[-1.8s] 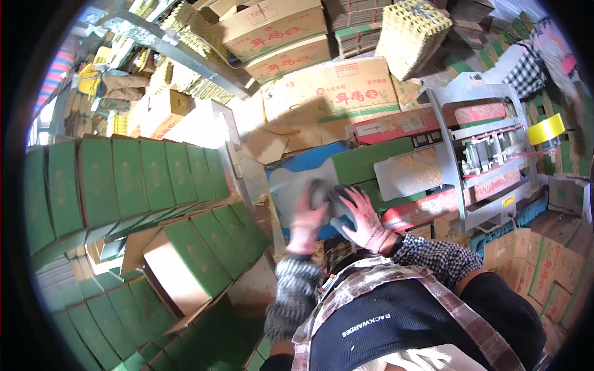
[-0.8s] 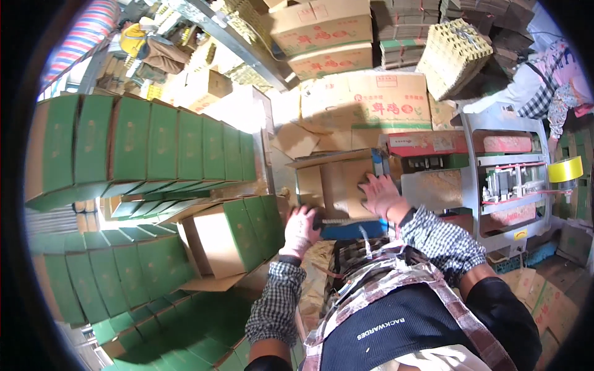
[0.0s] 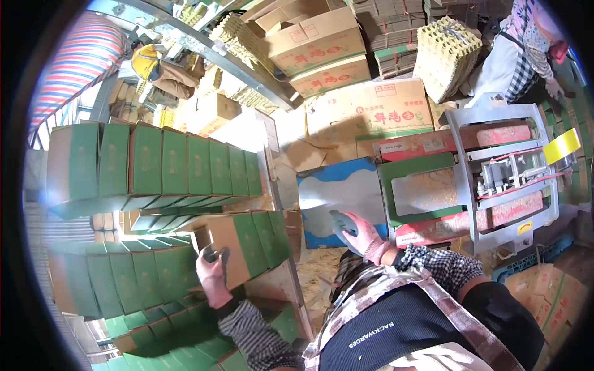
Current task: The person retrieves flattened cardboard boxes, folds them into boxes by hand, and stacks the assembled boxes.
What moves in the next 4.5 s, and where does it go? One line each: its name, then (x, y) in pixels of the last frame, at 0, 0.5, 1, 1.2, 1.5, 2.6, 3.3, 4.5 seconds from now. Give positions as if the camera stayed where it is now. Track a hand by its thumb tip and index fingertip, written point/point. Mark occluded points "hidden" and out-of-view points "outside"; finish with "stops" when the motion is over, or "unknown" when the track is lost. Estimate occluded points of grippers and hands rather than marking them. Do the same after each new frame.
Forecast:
green cardboard box: (226, 249) (331, 199) (376, 188) (377, 188) (418, 181) hidden hidden hidden
green cardboard box: (265, 237) (265, 237) (265, 237) (265, 237) (265, 237) (374, 185) hidden hidden
green cardboard box: (280, 234) (280, 234) (280, 234) (280, 234) (280, 234) (280, 234) (315, 203) hidden
green cardboard box: (74, 167) (74, 167) (74, 167) (74, 167) hidden hidden hidden (55, 212)
left hand: (226, 251)/(215, 249) (323, 250)/(322, 230) (358, 212)/(347, 202) (354, 214)/(350, 202) (255, 274)/(243, 248) (339, 212)/(344, 203) (315, 242)/(307, 215) (53, 234)/(50, 231)
right hand: (338, 232)/(339, 213) (358, 213)/(354, 196) (362, 218)/(368, 197) (351, 232)/(350, 207) (329, 231)/(330, 211) (338, 226)/(343, 203) (319, 212)/(326, 190) (125, 175)/(129, 161)

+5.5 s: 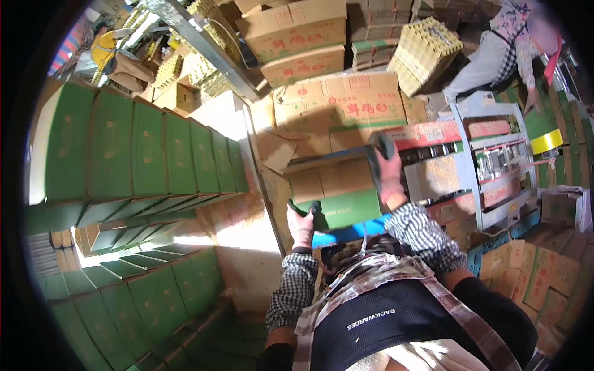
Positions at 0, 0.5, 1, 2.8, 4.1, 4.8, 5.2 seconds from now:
green cardboard box: (334, 190) (428, 160) hidden hidden hidden hidden hidden
green cardboard box: (112, 146) (112, 146) (112, 146) (313, 140) hidden hidden hidden
green cardboard box: (149, 150) (149, 150) (149, 150) (149, 150) (195, 106) (385, 165) (435, 166)
green cardboard box: (179, 154) (179, 154) (179, 154) (179, 154) (179, 154) (179, 154) (153, 143)
left hand: (309, 209)/(285, 202) (332, 167)/(328, 150) unknown
right hand: (364, 155)/(368, 141) (357, 166)/(367, 136) (104, 45)/(110, 48) (362, 148)/(356, 131) (277, 119)/(266, 102) (363, 196)/(370, 174) (241, 138)/(251, 119)

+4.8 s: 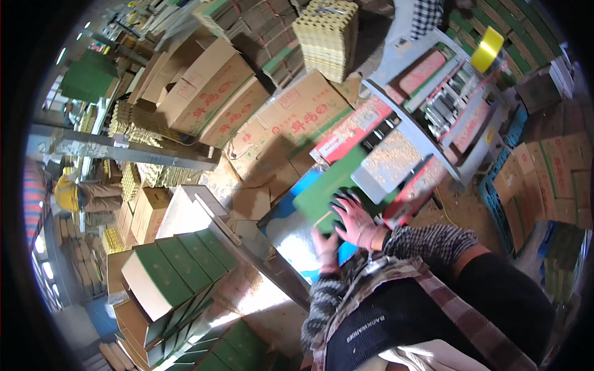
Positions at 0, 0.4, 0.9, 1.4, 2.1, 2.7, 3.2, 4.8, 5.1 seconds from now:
green cardboard box: (336, 190) (378, 170) hidden hidden hidden hidden hidden hidden hidden
green cardboard box: (153, 283) (143, 290) (247, 241) (324, 212) (380, 183) hidden hidden hidden hidden
green cardboard box: (182, 264) (182, 264) (182, 264) (182, 264) (162, 272) (305, 232) (383, 170) hidden hidden
green cardboard box: (202, 257) (202, 257) (202, 257) (202, 257) (202, 257) (202, 257) (196, 246) (424, 180) (424, 180)
green cardboard box: (219, 250) (219, 250) (219, 250) (219, 250) (219, 250) (219, 250) (219, 250) (208, 279) (277, 247)
left hand: (329, 233)/(313, 224) (156, 323)/(144, 325) (259, 281)/(246, 279) (316, 236)/(300, 229) (207, 301)/(195, 298) (302, 250)/(284, 246) (217, 233)/(192, 230) (214, 276)/(201, 272) (296, 252)/(287, 236)
right hand: (333, 228)/(328, 206) (201, 250)/(201, 227) (297, 211)/(291, 199) (337, 228)/(331, 207) (201, 257)/(195, 248) (295, 204)/(286, 180) (359, 221)/(355, 201) (322, 252)/(316, 236) (316, 229)/(312, 213)

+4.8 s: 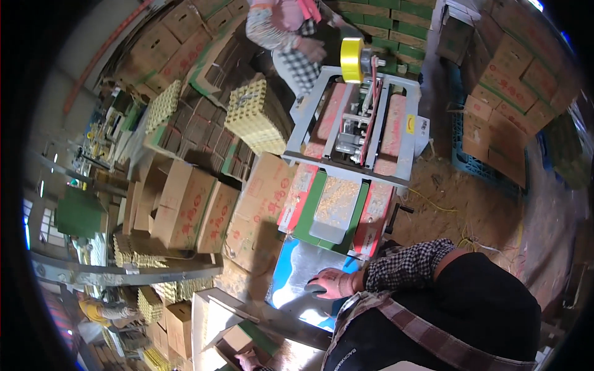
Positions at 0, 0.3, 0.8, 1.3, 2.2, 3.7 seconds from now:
green cardboard box: (243, 345) (279, 297) (304, 289) (335, 214) hidden hidden
left hand: (247, 342)/(235, 341) (293, 297)/(285, 288) (318, 302)/(293, 314) (329, 244)/(335, 233) outside unknown
right hand: (320, 292)/(311, 281) (305, 276)/(299, 264) (266, 274)/(248, 258) (350, 266)/(327, 254) outside unknown

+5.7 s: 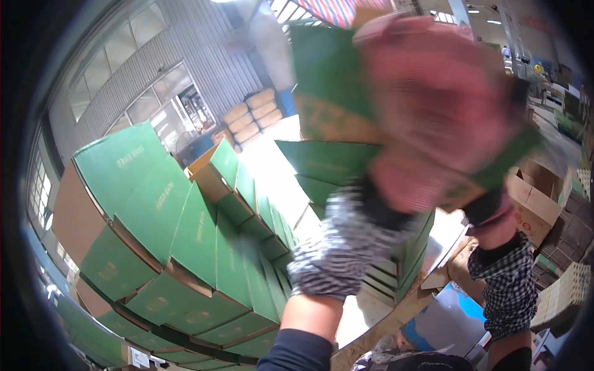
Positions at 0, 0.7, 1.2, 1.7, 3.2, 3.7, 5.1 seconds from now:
green cardboard box: (399, 102) (452, 318) (515, 323) hidden hidden hidden hidden
green cardboard box: (329, 160) (329, 160) (329, 160) (474, 146) hidden hidden hidden
green cardboard box: (320, 190) (320, 190) (320, 190) (320, 190) (385, 200) (482, 288) hidden
green cardboard box: hidden (387, 248) (387, 248) (387, 248) (387, 248) (387, 248) (474, 262)
left hand: (416, 54)/(438, 58) (434, 318)/(427, 304) (449, 272)/(453, 249) (515, 263)/(519, 228) (363, 192)/(362, 190) (452, 301)/(453, 285) (454, 299)/(451, 264)
right hand: (472, 154)/(443, 140) (479, 311)/(488, 302) (490, 282)/(491, 272) (493, 235)/(484, 217) (449, 242)/(438, 233) (497, 330)/(493, 323) (489, 294)/(484, 287)

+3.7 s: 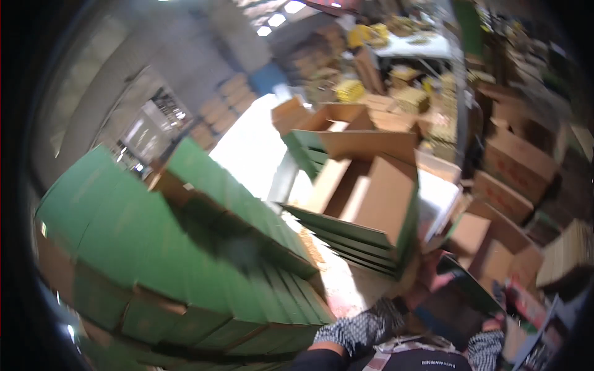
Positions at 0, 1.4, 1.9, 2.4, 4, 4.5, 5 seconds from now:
green cardboard box: (362, 190) (469, 229) (460, 282) (513, 317) hidden hidden hidden
green cardboard box: (362, 246) (362, 246) (362, 246) (406, 219) (514, 323) hidden hidden
green cardboard box: hidden hidden (381, 236) (381, 236) (388, 229) (455, 295) (474, 294)
left hand: (452, 272)/(451, 254) (453, 276)/(445, 238) (437, 285)/(429, 275) (367, 233)/(360, 220) (376, 222)/(369, 205) (426, 326)/(438, 303) (452, 304)/(450, 291)
right hand: (504, 293)/(498, 286) (491, 261)/(485, 253) (460, 299)/(475, 286) (431, 246)/(436, 236) (464, 303)/(473, 291) (461, 310)/(474, 294) (464, 308)/(479, 297)

